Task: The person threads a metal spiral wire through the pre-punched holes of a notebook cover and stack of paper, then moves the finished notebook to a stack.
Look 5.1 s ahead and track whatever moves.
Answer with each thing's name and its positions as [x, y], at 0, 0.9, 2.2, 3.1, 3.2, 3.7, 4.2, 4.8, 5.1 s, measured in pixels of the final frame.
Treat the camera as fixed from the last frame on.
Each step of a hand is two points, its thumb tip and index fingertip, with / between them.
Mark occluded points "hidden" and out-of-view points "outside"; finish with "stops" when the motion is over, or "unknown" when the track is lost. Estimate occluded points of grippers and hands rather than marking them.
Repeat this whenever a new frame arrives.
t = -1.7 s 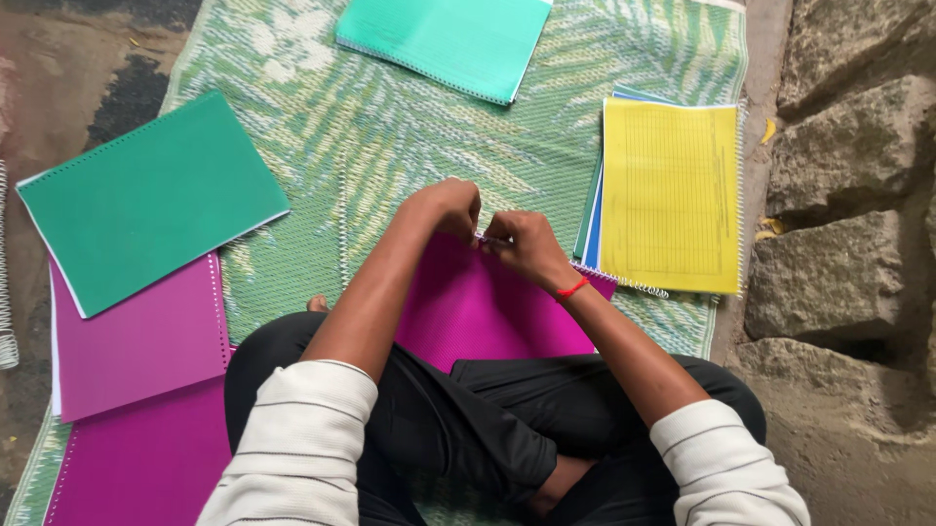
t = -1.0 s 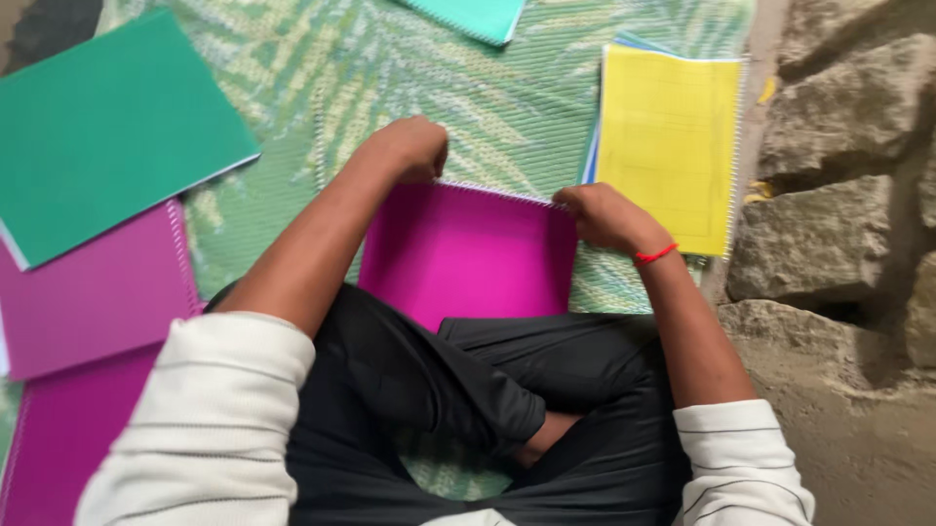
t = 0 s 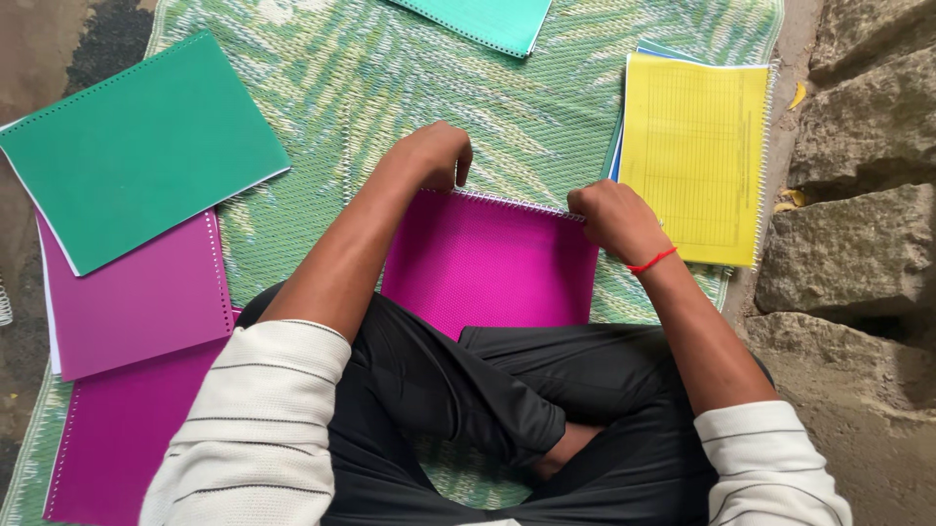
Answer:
white spiral binding coil: [553, 212] [549, 207] [540, 204] stops
left hand: [436, 189]/[458, 184] [434, 187]/[451, 182] [428, 180]/[445, 178] [424, 178]/[445, 179] [422, 180]/[441, 178] [421, 182]/[433, 170] [425, 190]/[435, 176] [429, 182]/[446, 173] [431, 188]/[438, 171]
right hand: [595, 216]/[584, 215] [567, 215]/[570, 211] [563, 208]/[550, 201] [541, 208]/[546, 206] [541, 208]/[546, 205] [552, 215]/[539, 207] [529, 217]/[531, 196] [529, 202]/[528, 199] [527, 210]/[537, 203]

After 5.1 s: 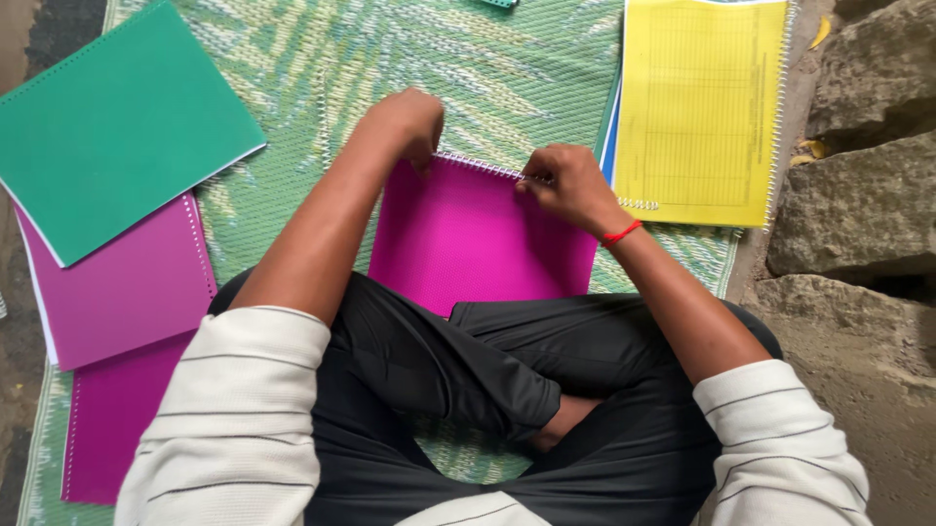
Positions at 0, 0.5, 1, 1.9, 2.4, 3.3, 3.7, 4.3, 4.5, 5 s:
magenta notebook: [484, 234] [475, 237] [510, 232] [511, 230] [511, 229] [512, 231] [514, 236] [515, 233] [518, 230] [523, 228]
white spiral binding coil: [534, 180] [524, 183] [544, 166] [543, 168] [544, 167] [548, 173] [549, 178] [552, 180] [552, 178] [560, 172]
left hand: [419, 167]/[426, 148] [426, 157]/[436, 142] [440, 149]/[446, 147] [440, 148]/[455, 132] [439, 137]/[461, 129] [439, 160]/[453, 143] [442, 171]/[456, 158] [440, 165]/[439, 152] [447, 160]/[451, 146] [474, 145]/[470, 139]
right hand: [521, 185]/[530, 178] [521, 182]/[519, 181] [524, 160]/[533, 166] [515, 172]/[522, 151] [522, 163]/[519, 164] [504, 162]/[512, 164] [503, 164]/[515, 169] [492, 176]/[498, 165] [499, 159]/[503, 156] [501, 155]/[507, 141]

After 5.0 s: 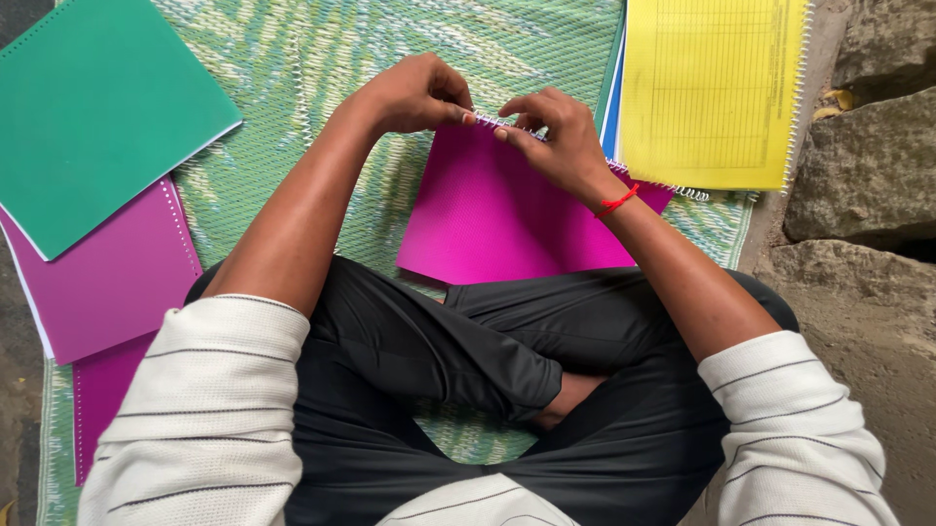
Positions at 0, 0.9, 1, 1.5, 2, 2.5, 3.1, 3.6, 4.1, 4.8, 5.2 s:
magenta notebook: [526, 207] [525, 208] [527, 209] [526, 209] [524, 210] [523, 207] [514, 208] [483, 206] stops
white spiral binding coil: [563, 148] [569, 153] [571, 152] [572, 156] [570, 154] [566, 146] [540, 137] [503, 133] [501, 135] [500, 139] [503, 143]
left hand: [472, 122]/[468, 116] [470, 129]/[477, 115] [471, 129]/[478, 116] [474, 129]/[477, 117] [475, 130]/[486, 116] [469, 119]/[464, 109] [431, 123]/[436, 114] [397, 121]/[398, 115] [386, 125]/[391, 124] [390, 142]/[383, 130] [389, 131]/[394, 127]
right hand: [500, 132]/[506, 116] [496, 139]/[513, 130] [498, 137]/[516, 127] [498, 127]/[506, 126] [499, 125]/[503, 123] [521, 126]/[530, 132] [566, 142]/[549, 139] [598, 138]/[565, 130] [594, 155]/[578, 135] [589, 155]/[562, 144] [590, 149]/[585, 151]

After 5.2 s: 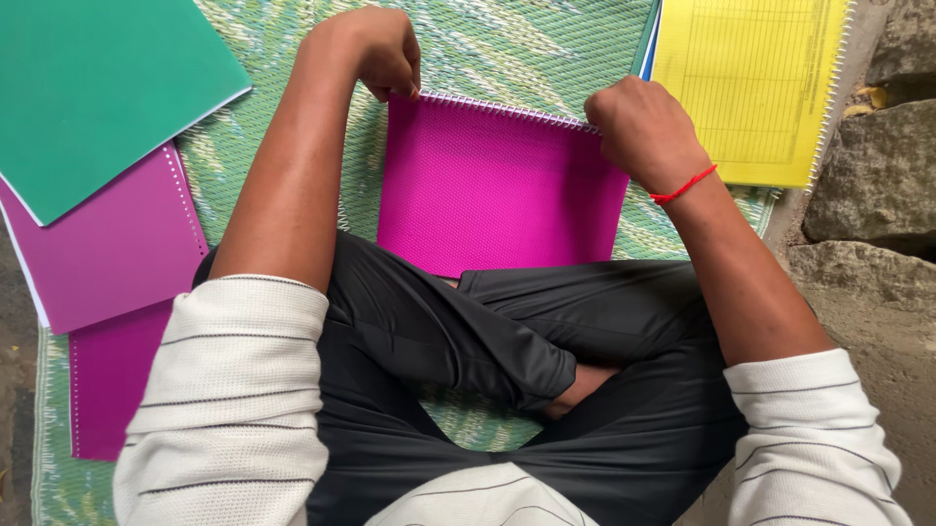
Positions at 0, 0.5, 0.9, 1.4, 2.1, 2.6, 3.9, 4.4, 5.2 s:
magenta notebook: [503, 187] [506, 184] [506, 182] [507, 176] [506, 174] [508, 175] [521, 186] stops
white spiral binding coil: [526, 114] [530, 110] [531, 107] [535, 100] [535, 100] [540, 103] [562, 111] stops
left hand: [406, 95]/[411, 92] [401, 91]/[413, 83] [401, 93]/[414, 81] [407, 85]/[415, 76] [410, 77]/[415, 72] [411, 76]/[420, 72] [423, 95]/[434, 85] [423, 95]/[424, 81] [429, 99]/[428, 90]
right hand: [618, 124]/[612, 126] [617, 134]/[591, 125] [615, 129]/[599, 124] [583, 113]/[575, 100] [546, 107]/[554, 103] [518, 103]/[532, 102] [452, 85]/[465, 89] [450, 84]/[459, 88] [456, 95]/[459, 74]

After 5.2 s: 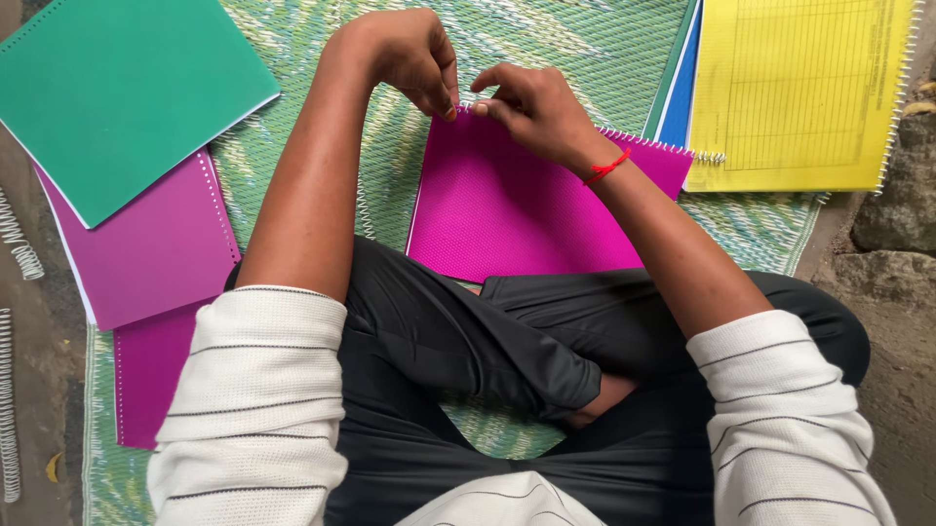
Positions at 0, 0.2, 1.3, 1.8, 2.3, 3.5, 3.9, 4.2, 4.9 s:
left hand: [448, 114]/[447, 105] [446, 113]/[452, 102] [443, 92]/[459, 83] [449, 112]/[454, 91] [445, 113]/[454, 83] [446, 108]/[453, 97] [449, 108]/[451, 90] [451, 112]/[455, 93] [447, 90]/[454, 91]
right hand: [474, 109]/[477, 89] [470, 118]/[472, 98] [481, 102]/[480, 93] [484, 105]/[480, 101] [495, 102]/[476, 93] [511, 111]/[501, 109] [536, 117]/[516, 109] [534, 111]/[502, 106] [499, 114]/[504, 114]

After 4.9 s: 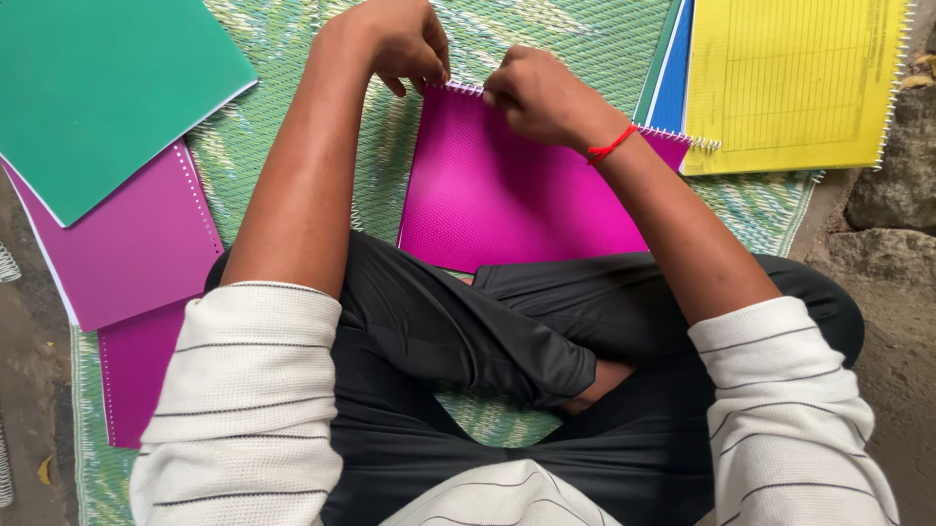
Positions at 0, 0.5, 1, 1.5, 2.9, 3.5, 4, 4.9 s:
white spiral binding coil: [573, 113] [570, 114] [559, 110] [555, 120] [566, 124] stops
left hand: [438, 76]/[445, 77] [431, 79]/[443, 80] [427, 82]/[432, 85] [427, 100]/[426, 99] [445, 98]/[444, 97] [437, 100]/[446, 98] [442, 98]/[452, 96] [436, 96]/[450, 87]
right hand: [491, 101]/[496, 100] [480, 95]/[481, 65] [581, 121]/[577, 117] [652, 146]/[645, 141] [662, 159]/[649, 155] [665, 161]/[643, 150] [668, 157]/[639, 147] [645, 161]/[638, 157]

